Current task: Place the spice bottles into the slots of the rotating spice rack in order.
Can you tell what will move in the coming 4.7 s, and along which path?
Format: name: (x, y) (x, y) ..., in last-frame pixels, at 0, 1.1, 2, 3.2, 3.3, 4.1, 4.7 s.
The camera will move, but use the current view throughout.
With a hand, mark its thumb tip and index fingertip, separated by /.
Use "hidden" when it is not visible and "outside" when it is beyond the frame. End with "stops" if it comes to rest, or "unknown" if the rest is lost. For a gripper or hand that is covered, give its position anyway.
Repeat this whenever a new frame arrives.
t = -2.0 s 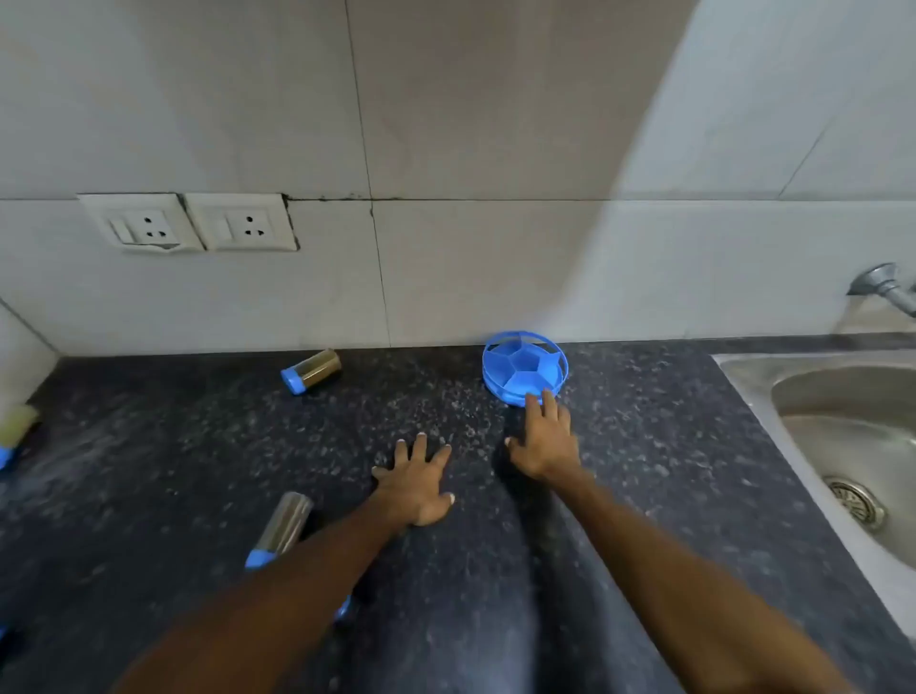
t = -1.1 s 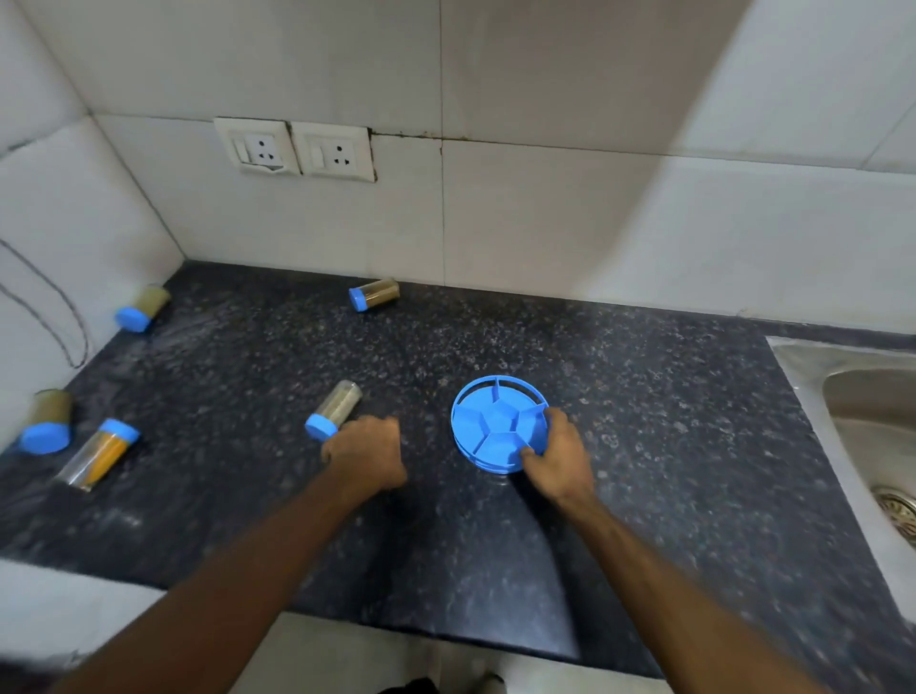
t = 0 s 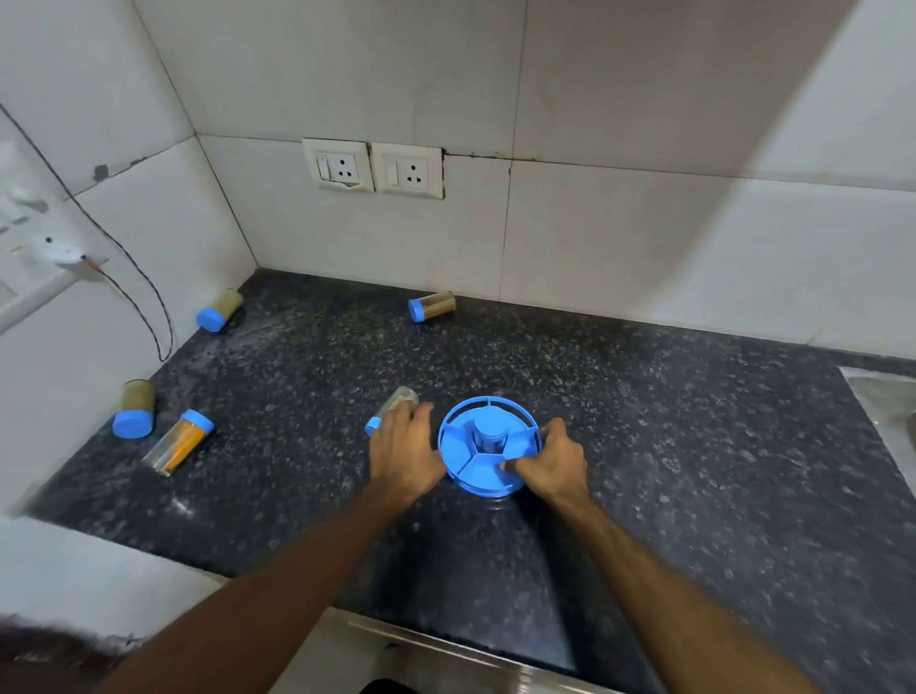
blue rotating spice rack: (490, 448) (449, 391) (472, 352) (328, 415) (323, 419) (304, 436) (295, 443)
blue-capped bottle of pale spice: (392, 409) (418, 365) (327, 377) stops
blue-capped bottle of brown spice: (432, 306) (432, 306) (423, 299) (259, 398) stops
blue-capped bottle of orange spice: (179, 442) (179, 442) hidden (181, 430) (166, 435) (254, 429) (275, 431)
left hand: (439, 452)/(426, 403) (418, 375)/(416, 338) (427, 318)/(417, 297) (191, 453)/(185, 425) (179, 460)/(172, 431) (247, 429)/(225, 412) (266, 445)/(243, 405)
right hand: (503, 468)/(537, 445) (485, 409)/(485, 399) (500, 369)/(505, 371) (357, 428)/(366, 410) (350, 433)/(361, 415) (334, 446)/(342, 449) (320, 459)/(325, 428)

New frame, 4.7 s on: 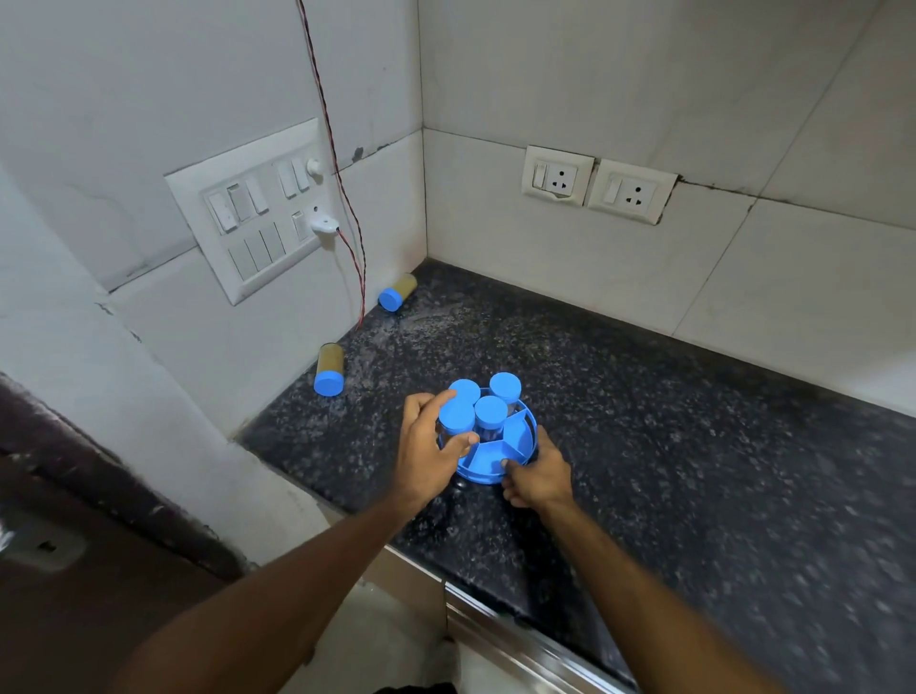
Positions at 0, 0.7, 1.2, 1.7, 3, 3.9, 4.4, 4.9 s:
blue rotating spice rack: (491, 442) (442, 409) (392, 390) (398, 393) (461, 336) (468, 357) (477, 391) (508, 431)
blue-capped bottle of orange spice: (455, 422) (385, 374) stops
blue-capped bottle of tan spice: (329, 369) (329, 369) (333, 368) (326, 380) (471, 370) stops
blue-capped bottle of yellow-green spice: (396, 292) (396, 292) (396, 292) (396, 292) (396, 292) (412, 334) (434, 370) (463, 402)
left hand: (472, 439)/(453, 394) (376, 438)/(361, 409) (338, 373)/(319, 378) (321, 386)/(309, 371) (409, 316)/(405, 293) (418, 338)/(407, 318) (447, 374)/(436, 354) (478, 414)/(462, 389)
right hand: (508, 463)/(515, 433) (460, 434)/(457, 434) (419, 393)/(428, 393) (439, 394)/(436, 400) (491, 359)/(480, 367) (499, 362)/(507, 351) (505, 398)/(515, 385) (537, 444)/(545, 429)

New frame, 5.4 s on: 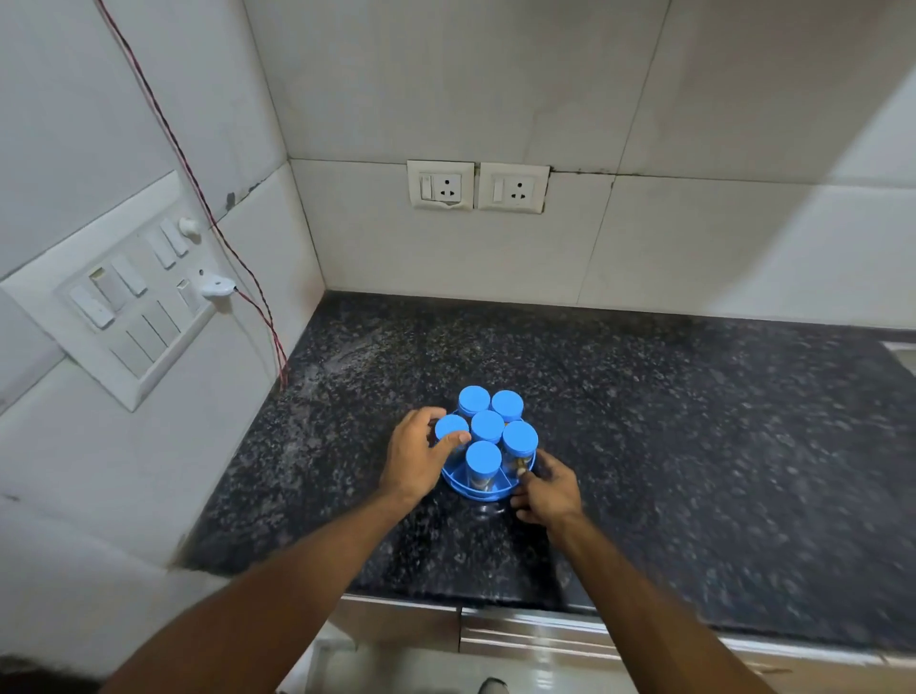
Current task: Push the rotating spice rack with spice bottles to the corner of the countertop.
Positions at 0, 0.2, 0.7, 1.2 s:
blue rotating spice rack: (485, 456) (488, 457) (631, 429) (746, 363)
left hand: (462, 431)/(449, 419) (428, 416)/(434, 436) (581, 376)/(589, 421) (705, 319)/(694, 344)
right hand: (521, 468)/(523, 448) (525, 465)/(532, 448) (680, 430)/(677, 432) (796, 375)/(785, 377)

